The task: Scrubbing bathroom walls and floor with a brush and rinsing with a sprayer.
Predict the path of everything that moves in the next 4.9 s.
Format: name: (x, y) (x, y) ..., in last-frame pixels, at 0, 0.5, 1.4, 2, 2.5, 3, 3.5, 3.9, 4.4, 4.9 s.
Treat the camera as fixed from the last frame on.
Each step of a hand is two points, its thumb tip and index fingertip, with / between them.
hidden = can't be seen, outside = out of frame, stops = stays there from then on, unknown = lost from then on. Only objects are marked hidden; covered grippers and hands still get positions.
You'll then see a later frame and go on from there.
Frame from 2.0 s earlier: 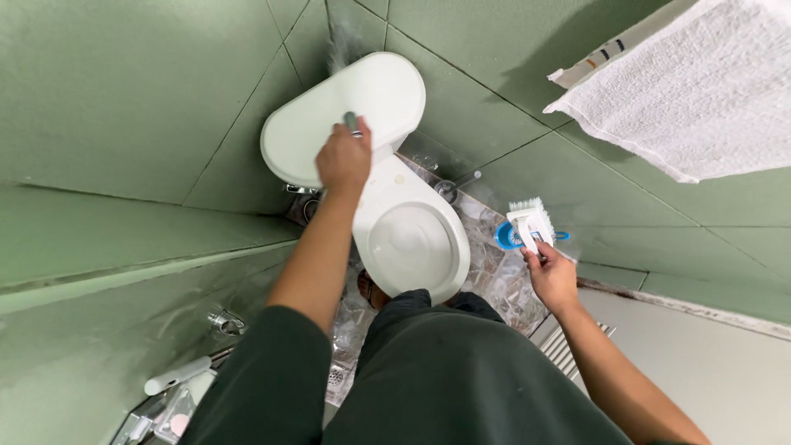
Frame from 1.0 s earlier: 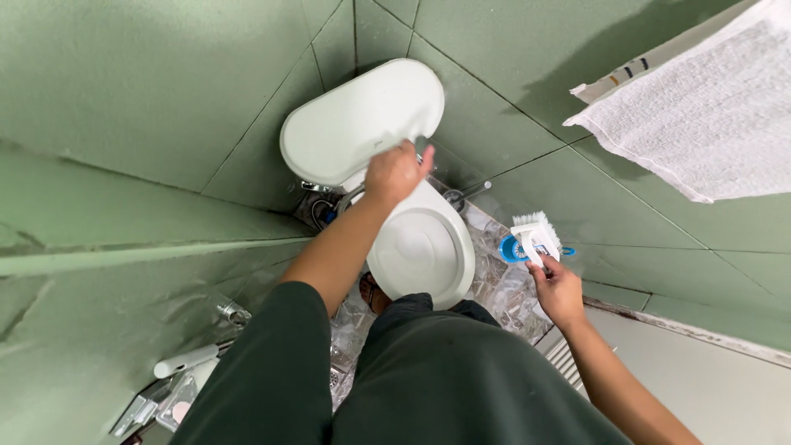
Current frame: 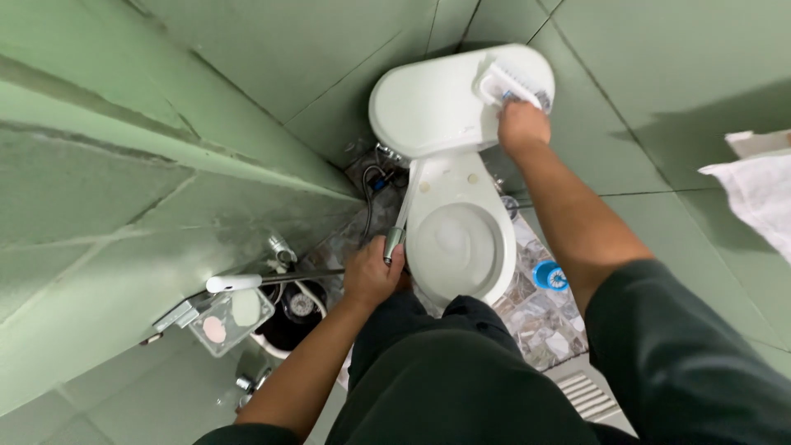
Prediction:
chrome handheld bidet sprayer: (392, 244) (398, 250) (437, 231) (482, 267) (546, 289) (556, 267) (510, 340) (557, 365) (480, 388) (447, 415)
white scrub brush: (513, 87) (494, 87) stops
left hand: (401, 247)/(388, 247) (406, 253)/(387, 258) (449, 226)/(437, 234) (476, 212)/(477, 225) (477, 241)/(480, 248) (342, 356)/(347, 350) (324, 397)/(318, 382) (296, 403)/(291, 390) (326, 395)/(325, 384) (428, 323)/(438, 318)
right hand: (502, 115)/(506, 114) (498, 136)/(498, 108) (458, 195)/(444, 194) (485, 264)/(476, 288) (553, 284)/(537, 303) (566, 261)/(548, 280) (517, 334)/(518, 345) (555, 361)/(554, 371) (482, 384)/(481, 388) (451, 416)/(449, 416)

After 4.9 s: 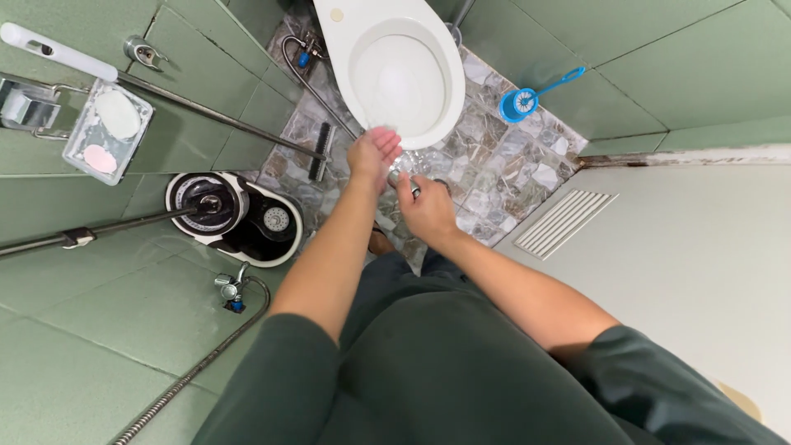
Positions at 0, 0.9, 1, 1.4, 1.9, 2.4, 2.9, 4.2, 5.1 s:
chrome handheld bidet sprayer: (402, 182) (499, 60) (497, 43) (501, 126) (462, 68) (517, 39) (439, 20) (387, 18) outside
left hand: (371, 131)/(383, 128) (307, 208)/(319, 205) (317, 210)/(327, 208) (342, 191)/(346, 189) (361, 165)/(359, 161) (357, 171)/(348, 165) (333, 105)/(308, 85) outside outside
right hand: (402, 174)/(408, 188) (495, 56)/(505, 74) (496, 38)/(505, 57) (499, 115)/(508, 127) (464, 62)/(472, 81) (516, 28)/(518, 50) (442, 6)/(445, 29) (387, 8)/(392, 32) outside

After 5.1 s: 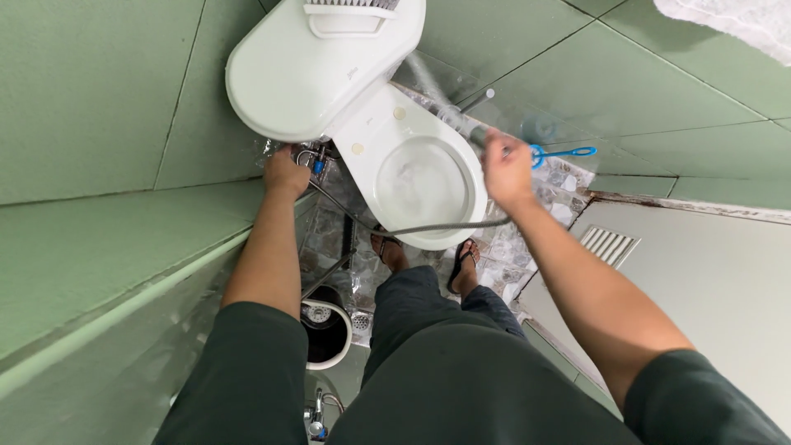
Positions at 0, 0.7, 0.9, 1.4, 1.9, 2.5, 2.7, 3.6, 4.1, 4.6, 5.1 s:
chrome handheld bidet sprayer: (486, 140) (452, 177) (485, 178) (542, 226) (553, 246) (512, 297) (511, 309) (367, 291) (357, 260) (351, 254) (395, 283)
left hand: (300, 168)/(297, 148) (298, 171)/(295, 147) (299, 172)/(294, 146) (289, 167)/(281, 145) (365, 263)/(348, 237) (427, 376)/(408, 355) (414, 387)/(397, 367) (363, 322)/(354, 311) (356, 308)/(350, 298) (360, 318)/(358, 310) (377, 334)/(376, 327)
right hand: (490, 133)/(482, 160) (450, 176)/(450, 184) (488, 171)/(485, 179) (545, 221)/(541, 234) (559, 242)/(558, 245) (511, 300)/(511, 298) (510, 308)/(511, 304) (359, 299)/(376, 281) (347, 270)/(367, 257) (344, 263)/(363, 250) (387, 291)/(406, 281)

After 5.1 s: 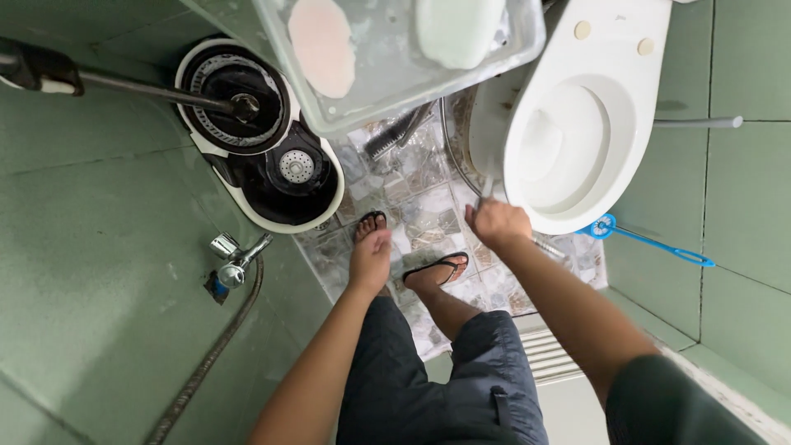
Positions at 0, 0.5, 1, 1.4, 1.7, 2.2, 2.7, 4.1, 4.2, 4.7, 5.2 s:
chrome handheld bidet sprayer: (481, 205) (488, 189) (604, 283) (611, 312) (676, 318) (663, 281) (716, 194) (648, 274) (672, 290) (693, 297) (697, 278)
grey toilet brush with holder: (692, 124) (692, 124) (692, 124) (692, 124) (692, 124) (692, 124) (692, 124) (692, 124) (692, 124) (687, 134) (666, 135)
left hand: (389, 241)/(391, 234) (388, 256)/(389, 248) (460, 258)/(461, 237) (576, 240)/(577, 242) (629, 240)/(630, 256) (634, 216)/(640, 223) (627, 188)/(622, 187) (595, 259)/(596, 255) (622, 246)/(625, 235) (690, 131)/(701, 114) (685, 127)/(682, 118)
right hand: (468, 204)/(489, 216) (480, 188)/(499, 203) (612, 279)/(582, 292) (624, 314)/(595, 323) (691, 319)/(655, 329) (672, 278)/(649, 287) (728, 190)/(708, 203) (667, 271)/(640, 278) (685, 290)/(661, 289) (705, 298)/(685, 300) (714, 281)/(685, 285)

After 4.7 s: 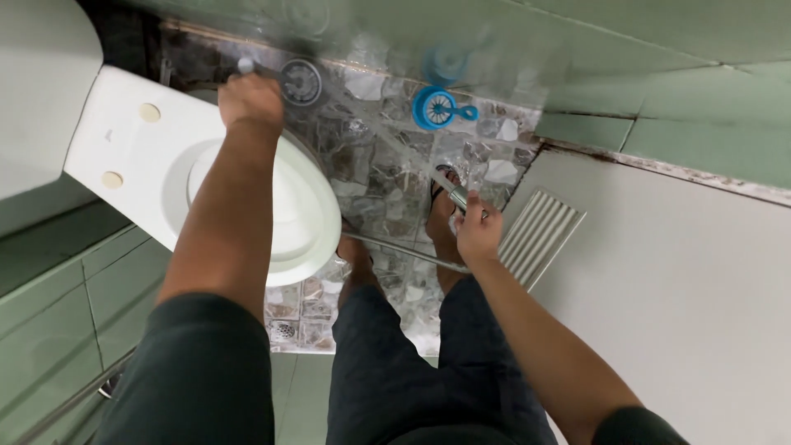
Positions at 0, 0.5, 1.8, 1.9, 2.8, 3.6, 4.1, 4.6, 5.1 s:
chrome handheld bidet sprayer: (462, 201) (442, 185) (425, 247) (428, 254) (378, 327) (395, 335) outside outside outside
off-white vented door: (680, 284) (680, 284) (680, 284) (680, 284) (680, 284) (680, 284) outside outside outside
grey toilet brush with holder: (287, 78) (296, 83) (190, 57) stops
left hand: (266, 100)/(259, 64) (269, 88)/(265, 76) (354, 262)/(338, 237) (397, 317)/(385, 278) outside (426, 348)/(408, 315) outside outside outside
right hand: (474, 191)/(460, 210) (454, 175)/(446, 198) (420, 238)/(421, 241) (428, 251)/(424, 255) (368, 343)/(355, 326) (511, 444)/(505, 432) outside outside outside

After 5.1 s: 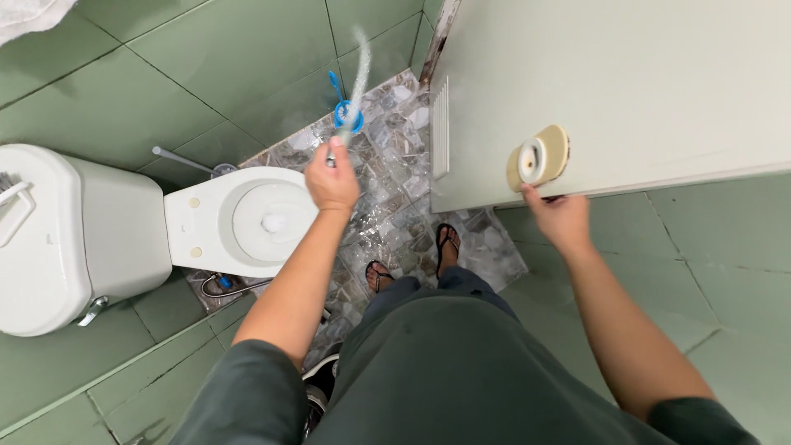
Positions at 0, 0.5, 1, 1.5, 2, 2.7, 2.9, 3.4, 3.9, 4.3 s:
chrome handheld bidet sprayer: (336, 150) (422, 144) (433, 161) (400, 204) (364, 232) (317, 201) (320, 200) (325, 203) (320, 180) (330, 201)
off-white vented door: (606, 105) (603, 99) (580, 102) (557, 99) (489, 90) (381, 95) (377, 101) (379, 100) stops
left hand: (341, 139)/(343, 154) (441, 139)/(422, 157) (446, 154)/(417, 176) (410, 199)/(396, 221) (373, 227)/(361, 244) (324, 195)/(318, 218) (327, 195)/(320, 217) (331, 197)/(325, 219) (327, 171)/(322, 199) (337, 192)/(332, 214)
right hand: (525, 187)/(537, 183) (509, 191)/(517, 190) (481, 191)/(490, 181) (464, 194)/(473, 192) (446, 193)/(453, 195) (377, 133)/(399, 112) stops

